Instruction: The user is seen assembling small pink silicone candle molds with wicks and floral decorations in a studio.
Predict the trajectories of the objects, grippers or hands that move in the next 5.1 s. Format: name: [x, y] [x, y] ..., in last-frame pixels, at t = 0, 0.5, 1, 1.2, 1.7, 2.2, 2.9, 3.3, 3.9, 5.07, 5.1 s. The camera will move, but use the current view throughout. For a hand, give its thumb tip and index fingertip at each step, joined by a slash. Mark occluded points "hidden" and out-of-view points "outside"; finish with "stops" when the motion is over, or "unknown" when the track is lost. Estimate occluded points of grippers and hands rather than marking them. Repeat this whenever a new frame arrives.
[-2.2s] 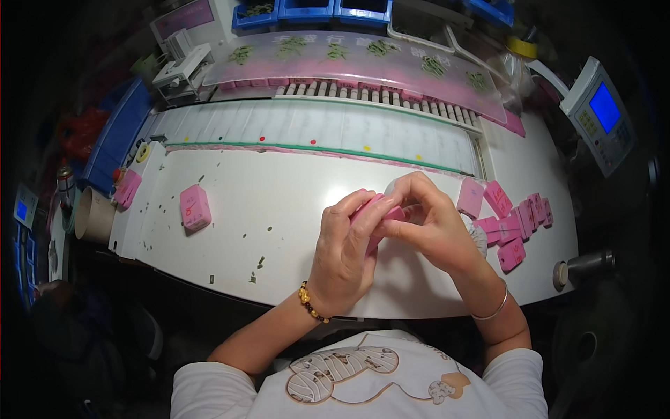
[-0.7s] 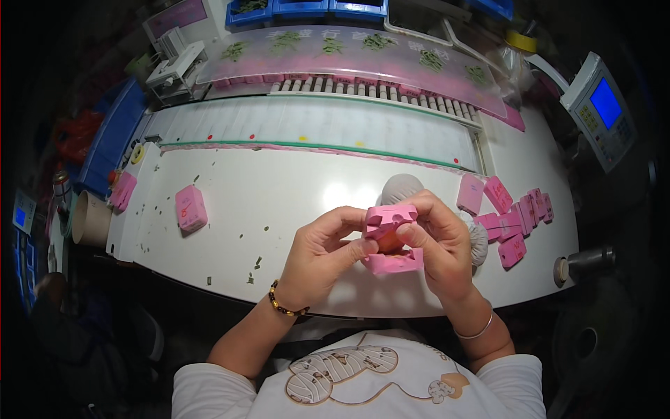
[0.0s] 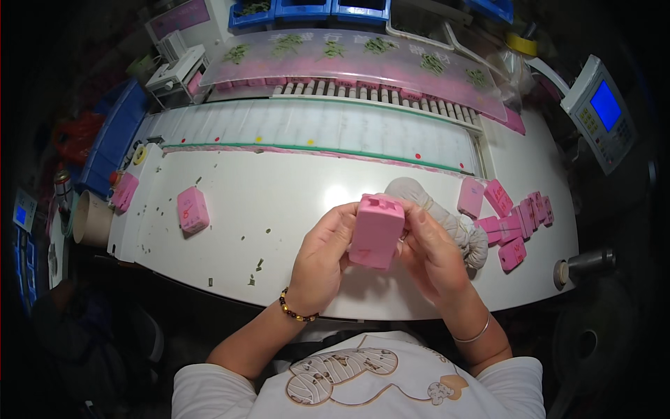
thick pink silicone mold: [377, 230] [380, 239] [347, 168] [310, 115] [231, 109] stops
pink silicone mold marked #8: [193, 211] [193, 211] [193, 211] [193, 211] [246, 215] [335, 222] [379, 242] [376, 258] [368, 244] [366, 262] [365, 262]
left hand: [354, 220]/[373, 210] [362, 248]/[364, 219] [341, 191]/[332, 158] [324, 126]/[305, 110] [248, 163]/[215, 135] [310, 218]/[329, 197] [380, 269]/[368, 217] [368, 275]/[377, 233] [347, 247]/[371, 237] [366, 307]/[373, 227] [366, 307]/[373, 227]
right hand: [408, 219]/[384, 204] [386, 257]/[391, 225] [405, 217]/[405, 175] [389, 243]/[392, 198] [394, 254]/[393, 212] [375, 257]/[373, 203] [374, 270]/[385, 208] [379, 274]/[385, 235] [376, 275]/[381, 251] [379, 269]/[379, 260] [381, 268]/[381, 260]

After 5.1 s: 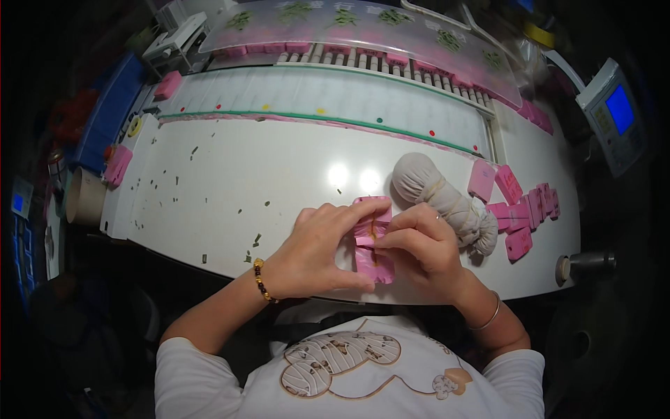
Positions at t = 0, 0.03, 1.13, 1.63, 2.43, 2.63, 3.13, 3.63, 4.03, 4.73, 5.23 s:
pink silicone mold marked #8: [373, 241] [372, 241] [371, 237] [362, 220] [393, 251] stops
tied white cloth pouch: [444, 199] [444, 199] [463, 176] [426, 241] [455, 229] stops
small pink mold core: [368, 241] [368, 241] [363, 159] [363, 159] [362, 160] [377, 173] [389, 181] [361, 187] [359, 207] [391, 191] [458, 177]
green wax ring with stem: hidden hidden [360, 165] [360, 165] [361, 165] [378, 176] [387, 178] [448, 134] [510, 67] hidden hidden
left hand: [369, 290]/[380, 204] [369, 290]/[380, 204] [370, 282]/[376, 201] [375, 277]/[381, 204] [358, 209]/[361, 185] [360, 183]/[359, 161] [369, 180]/[381, 171] [341, 184]/[351, 183] [341, 205]/[347, 201] [371, 198]/[371, 180] [369, 207]/[367, 180]
right hand: [386, 249]/[387, 240] [388, 248]/[389, 240] [455, 197]/[439, 150] [412, 254]/[376, 245] [371, 165]/[381, 155] [386, 183]/[398, 170] [398, 198]/[390, 194] [451, 149]/[445, 153] [509, 70]/[512, 76] [473, 159]/[467, 145] [441, 197]/[445, 173]

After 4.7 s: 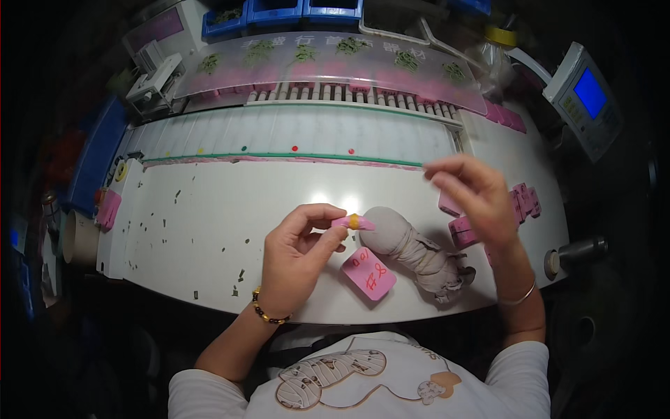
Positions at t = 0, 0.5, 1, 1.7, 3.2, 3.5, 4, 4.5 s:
pink silicone mold marked #8: [368, 274] [368, 274] [368, 274] [377, 278] [350, 256] [350, 257] [354, 264] [350, 265]
small pink mold core: [354, 222] [411, 203] [387, 211] [387, 223] [351, 288] [353, 308] [369, 293] [345, 259]
left hand: [340, 229]/[339, 212] [340, 237]/[336, 212] [323, 240]/[326, 228] [376, 298]/[374, 270] [337, 261]/[346, 248] [322, 240]/[338, 237] [355, 296]/[361, 231] [356, 304]/[357, 229]
right hand: [436, 179]/[429, 165] [406, 220]/[406, 197] [393, 217]/[387, 197] [397, 230]/[391, 209] [373, 289]/[360, 270] [375, 309]/[362, 290] [378, 297]/[374, 274] [367, 261]/[368, 249]

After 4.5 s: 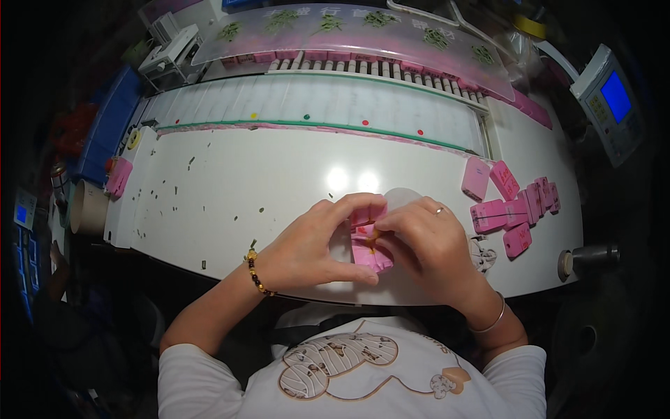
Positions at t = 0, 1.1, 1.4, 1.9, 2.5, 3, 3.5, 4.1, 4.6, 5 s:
pink silicone mold marked #8: [370, 240] [370, 234] [374, 233] [370, 234] [350, 172] [222, 80] [183, 85] stops
tied white cloth pouch: [434, 228] [434, 228] [434, 228] [434, 228] [434, 228] [428, 227] [463, 199] [447, 210] [441, 219] [448, 228]
left hand: [371, 282]/[378, 203] [377, 267]/[388, 216] [368, 259]/[378, 219] [363, 251]/[364, 216] [352, 193]/[336, 161] [233, 85]/[218, 79] [414, 311]/[431, 253] [261, 167]/[246, 124] [307, 309]/[315, 250] [202, 163]/[194, 123]
right hand: [387, 237]/[389, 225] [399, 251]/[395, 233] [397, 255]/[396, 234] [383, 249]/[386, 220] [398, 203]/[398, 180] [423, 240]/[434, 197] [452, 227]/[475, 173] [443, 234]/[463, 179] [427, 247]/[446, 190] [434, 251]/[447, 206]

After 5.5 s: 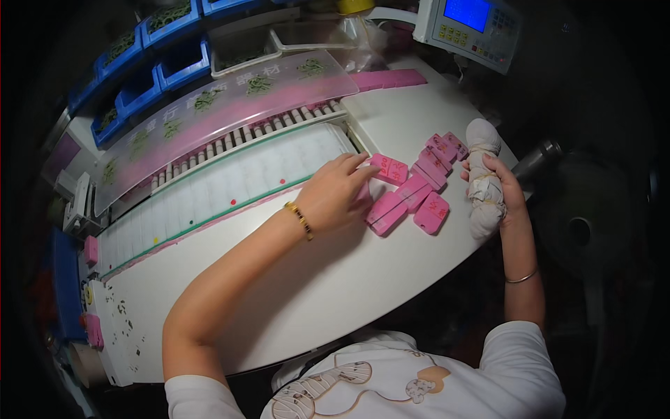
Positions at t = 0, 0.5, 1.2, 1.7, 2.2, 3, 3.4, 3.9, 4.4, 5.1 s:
tied white cloth pouch: [484, 180] [471, 167] [458, 159] [458, 161] [458, 160] [447, 178] [414, 188] [458, 159] [400, 128] [443, 161]
pale pink mold with blue writing: [362, 193] [362, 193] [337, 185] [303, 199] [257, 218] stops
pink mold marked 600: [388, 169] [391, 174] [372, 175] [337, 196] [292, 222] stops
pink mold with dark band: [386, 213] [386, 213] [388, 223] [360, 202] [141, 291] stops
pink mold with dark band: [414, 192] [414, 192] [414, 192] [414, 192] [413, 185] [354, 196] [329, 207] [157, 283] stops
pink mold with red writing: [431, 213] [431, 213] [431, 213] [431, 213] [436, 216] [386, 179] [364, 178] [175, 272] stops
pink banded mold with red writing: [430, 169] [430, 169] [430, 169] [430, 169] [430, 169] [415, 173] [381, 160] [386, 166] [386, 166] hidden
pink mold with yellow dot: [441, 150] [441, 150] [441, 150] [441, 150] [441, 150] [434, 156] [370, 137] [370, 137] [378, 137] [415, 166]
small pink mold with red writing: [455, 146] [455, 146] [455, 146] [455, 146] [455, 146] [455, 146] [455, 146] [455, 146] [443, 155] [424, 169]
left hand: [363, 201]/[377, 168] [375, 175]/[398, 170] [375, 243]/[404, 208] [370, 227]/[370, 184] [430, 243]/[446, 213] [355, 219]/[355, 172] [331, 232]/[334, 187] [360, 174]/[348, 144] [380, 147]/[363, 125] [414, 188]/[413, 151]
right hand: [483, 156]/[468, 158] [468, 145]/[459, 147] [449, 138]/[444, 141] [448, 140]/[443, 144] [447, 140]/[442, 145] [442, 154]/[441, 161] [395, 174]/[402, 168] [451, 131]/[440, 138] [389, 110]/[380, 120] [441, 136]/[416, 138]

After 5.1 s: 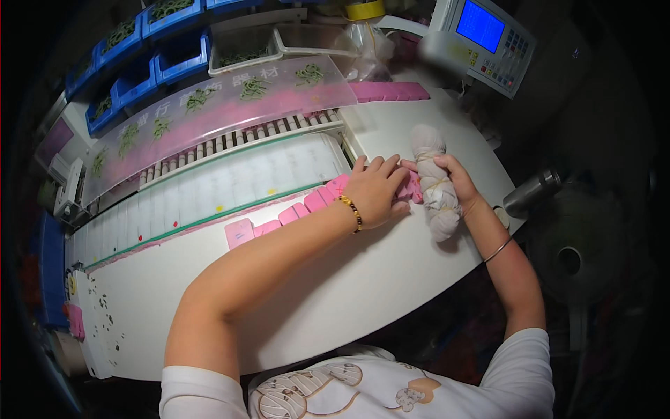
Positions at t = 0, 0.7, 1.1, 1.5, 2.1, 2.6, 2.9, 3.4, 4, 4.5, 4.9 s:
tied white cloth pouch: [435, 182] [349, 236] [225, 264] [337, 267] stops
pale pink mold with blue writing: [240, 234] [167, 254] [126, 273] [96, 288] stops
pink mold marked 600: [268, 229] [185, 255] [138, 279] [109, 294] stops
pink mold with yellow dot: [406, 185] [298, 237] [184, 272] hidden hidden hidden hidden [149, 294] stops
small pink mold with red writing: [416, 189] [321, 230] [213, 264] [205, 273] hidden hidden hidden hidden [219, 260] [264, 277] [267, 302]
row of pink silicone molds: [392, 91] [392, 91] [392, 91] [392, 91] [382, 94] [405, 117] [427, 158] [376, 217] [356, 235] stops
left hand: [403, 208]/[406, 170] [299, 267]/[315, 214] [162, 284]/[168, 248] [325, 151]/[329, 122] [348, 107]/[345, 97] [362, 131]/[364, 121] [382, 182]/[386, 171] [270, 217]/[266, 193] [224, 286]/[211, 239] [257, 308]/[242, 263] [267, 330]/[248, 271]
right hand: [436, 156]/[410, 156] [349, 205]/[322, 199] [218, 237]/[207, 240] [369, 166]/[373, 148] [411, 91]/[426, 82] [423, 104]/[425, 100] [453, 148]/[457, 141] [413, 192]/[415, 161] [280, 297]/[255, 258] [260, 303]/[246, 263] [268, 327]/[245, 290]

